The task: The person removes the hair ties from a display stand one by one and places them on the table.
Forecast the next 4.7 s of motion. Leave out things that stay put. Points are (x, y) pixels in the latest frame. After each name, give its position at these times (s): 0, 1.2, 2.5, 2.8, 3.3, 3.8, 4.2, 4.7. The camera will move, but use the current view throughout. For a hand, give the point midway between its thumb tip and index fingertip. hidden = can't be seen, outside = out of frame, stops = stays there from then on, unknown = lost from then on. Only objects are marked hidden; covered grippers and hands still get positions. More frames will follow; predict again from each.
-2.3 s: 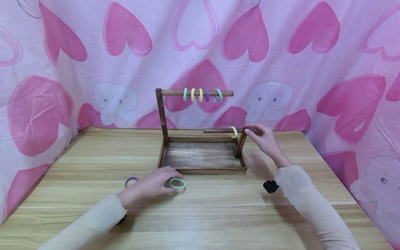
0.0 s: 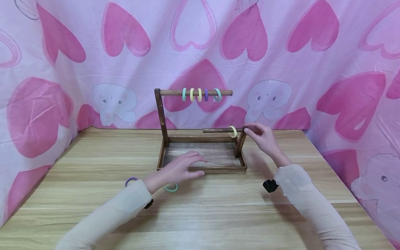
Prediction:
left hand: (207, 169) (225, 152) (234, 131) (235, 131) (236, 131) (235, 132) (234, 131) (228, 130)

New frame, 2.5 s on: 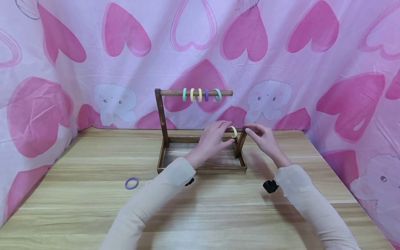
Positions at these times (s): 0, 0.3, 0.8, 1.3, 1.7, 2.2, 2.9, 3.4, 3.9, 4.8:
yellow hair tie: (234, 132) (234, 132) (234, 132) (234, 131) (232, 131) (226, 131) (218, 130) (214, 130) (208, 131) (197, 134)
left hand: (234, 131) (236, 131) (236, 131) (235, 132) (234, 131) (228, 131) (222, 130) (218, 131) (212, 131) (201, 133)

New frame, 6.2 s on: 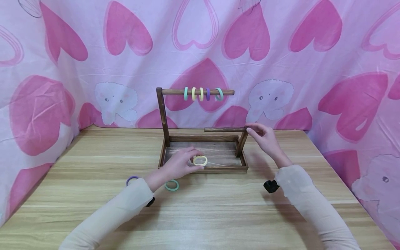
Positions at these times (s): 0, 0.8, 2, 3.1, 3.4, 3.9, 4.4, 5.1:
yellow hair tie: (200, 160) (200, 178) (195, 184) stops
left hand: (204, 162) (204, 182) (198, 187) (188, 158) (175, 155) (168, 158) (166, 159) unknown
right hand: (249, 127) (249, 127) (249, 128) (249, 127) (248, 128) (248, 127) (249, 127) (248, 112)

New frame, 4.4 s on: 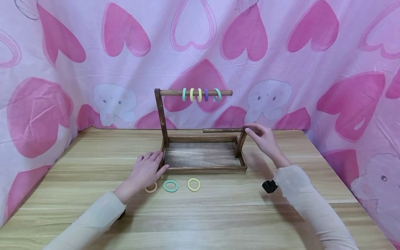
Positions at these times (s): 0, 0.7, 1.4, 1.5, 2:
right hand: (247, 128) (247, 113) (227, 93) (225, 93) (218, 92)

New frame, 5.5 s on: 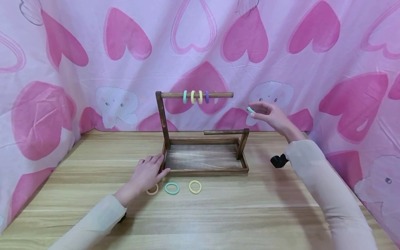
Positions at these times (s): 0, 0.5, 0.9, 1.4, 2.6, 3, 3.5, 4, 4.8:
mint green hair tie: (252, 112) (254, 122) (256, 132) (256, 140) (230, 177) (225, 183) (220, 186) (217, 187) (216, 187)
right hand: (252, 109) (253, 120) (254, 131) (253, 141) (227, 180) (222, 187) (217, 191) (214, 192) (218, 178)

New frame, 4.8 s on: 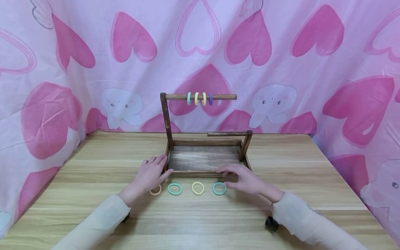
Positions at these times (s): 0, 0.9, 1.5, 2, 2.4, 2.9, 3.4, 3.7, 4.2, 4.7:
right hand: (221, 180) (236, 139) (237, 118) (234, 101) (227, 94) (215, 94) (210, 97) (208, 98) (208, 99) (214, 98)

